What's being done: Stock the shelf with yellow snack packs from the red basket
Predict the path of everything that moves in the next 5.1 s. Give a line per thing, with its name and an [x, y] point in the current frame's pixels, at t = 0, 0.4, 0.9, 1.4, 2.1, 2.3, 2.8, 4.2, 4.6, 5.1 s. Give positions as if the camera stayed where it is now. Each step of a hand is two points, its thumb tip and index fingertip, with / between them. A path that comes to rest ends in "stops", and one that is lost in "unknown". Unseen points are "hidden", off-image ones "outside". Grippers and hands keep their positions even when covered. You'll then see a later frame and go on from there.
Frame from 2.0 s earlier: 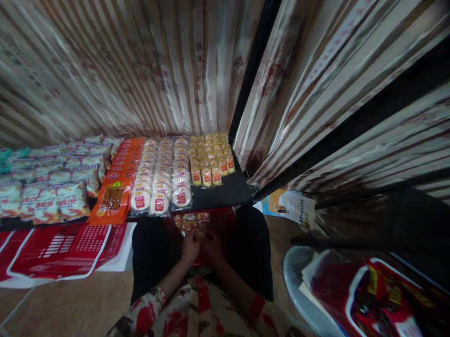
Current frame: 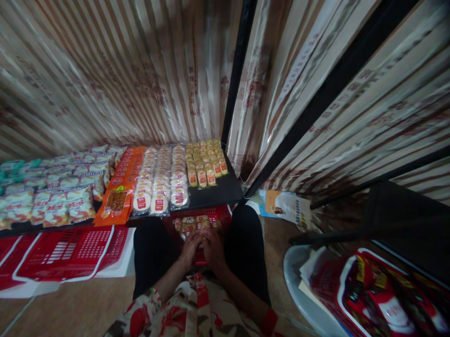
yellow snack pack with red label: [203, 228] [204, 229] [206, 227] [211, 222] [216, 217] [217, 215] [219, 211] [223, 192] [225, 186] [223, 181]
left hand: [203, 238]/[202, 233] [205, 239]/[203, 236] [207, 238]/[205, 233] [212, 233]/[211, 228] [218, 225]/[216, 220] [220, 224]/[217, 218] [219, 221]/[219, 216] [217, 202]/[221, 196] [219, 198]/[222, 191] [222, 192]/[223, 185]
right hand: [206, 240]/[199, 235] [206, 242]/[199, 236] [209, 241]/[202, 235] [214, 235]/[209, 230] [221, 227]/[220, 219] [222, 226]/[220, 217] [223, 222]/[222, 213] [228, 202]/[227, 193] [229, 197]/[228, 188] [227, 189]/[227, 181]

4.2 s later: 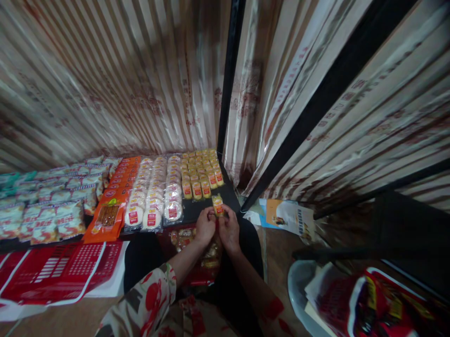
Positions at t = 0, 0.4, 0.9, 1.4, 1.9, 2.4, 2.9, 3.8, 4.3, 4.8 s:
yellow snack pack with red label: [218, 205] [220, 199] [218, 193] [217, 189] [215, 188] stops
left hand: [212, 216]/[215, 209] [214, 212]/[217, 204] [216, 205]/[218, 197] [215, 201]/[217, 194] [214, 200]/[216, 194] [210, 205]/[215, 195] stops
right hand: [223, 217]/[221, 207] [223, 210]/[223, 201] [222, 202]/[222, 193] [221, 197]/[221, 189] [218, 195]/[219, 187] [220, 196]/[219, 188] [220, 197]/[218, 189] [222, 191]/[220, 186] [216, 184]/[219, 176] [215, 184]/[219, 176]

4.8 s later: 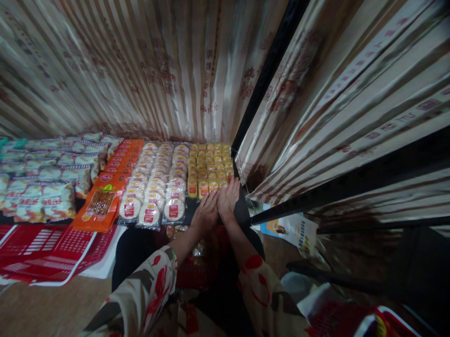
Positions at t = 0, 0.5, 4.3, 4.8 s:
right hand: [226, 187]/[232, 177] [234, 214]/[235, 201] unknown

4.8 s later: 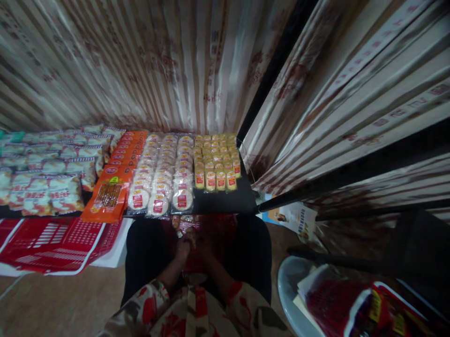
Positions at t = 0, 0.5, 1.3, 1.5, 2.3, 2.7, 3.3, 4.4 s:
yellow snack pack with red label: [192, 240] [198, 237] [209, 235] [213, 236] [213, 238] [213, 239] [215, 237] [229, 219]
left hand: [193, 236]/[193, 235] [195, 242]/[195, 235] [206, 245]/[205, 240] [208, 245]/[207, 240] [210, 245]/[207, 244] [211, 247]/[207, 244] [214, 242]/[209, 241] [230, 225]/[226, 222]
right hand: [196, 236]/[194, 237] [203, 243]/[202, 240] [215, 250]/[211, 244] [215, 251]/[209, 249] [207, 259]/[200, 259] [208, 262]/[200, 263] [215, 261]/[206, 259] [234, 233]/[232, 223]

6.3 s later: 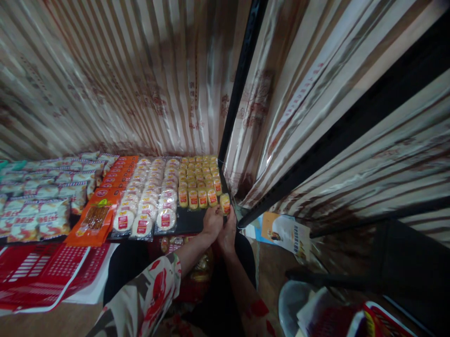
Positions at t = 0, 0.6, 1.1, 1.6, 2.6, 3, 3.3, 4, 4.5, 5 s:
yellow snack pack with red label: [225, 203] [225, 195] [224, 194] [222, 193] [220, 193] [220, 192] [218, 188] stops
right hand: [221, 217]/[229, 205] [221, 208]/[229, 199] [221, 206]/[227, 196] [221, 207]/[224, 196] [221, 206]/[222, 196] [220, 199]/[223, 192] [219, 188]/[224, 182] [218, 187]/[224, 183] [216, 187]/[224, 182] [205, 189]/[220, 180]

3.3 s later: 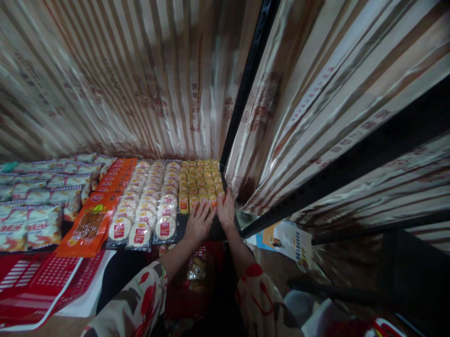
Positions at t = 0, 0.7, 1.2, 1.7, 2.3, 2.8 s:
left hand: [211, 221]/[216, 208] [210, 214]/[214, 200] [209, 214]/[212, 200] [201, 212]/[196, 196] [202, 213]/[199, 197] [203, 231]/[204, 216]
right hand: [221, 195]/[226, 188] [220, 193]/[226, 188] [218, 194]/[226, 188] [207, 195]/[222, 185] [209, 195]/[224, 187] [215, 210]/[226, 201]

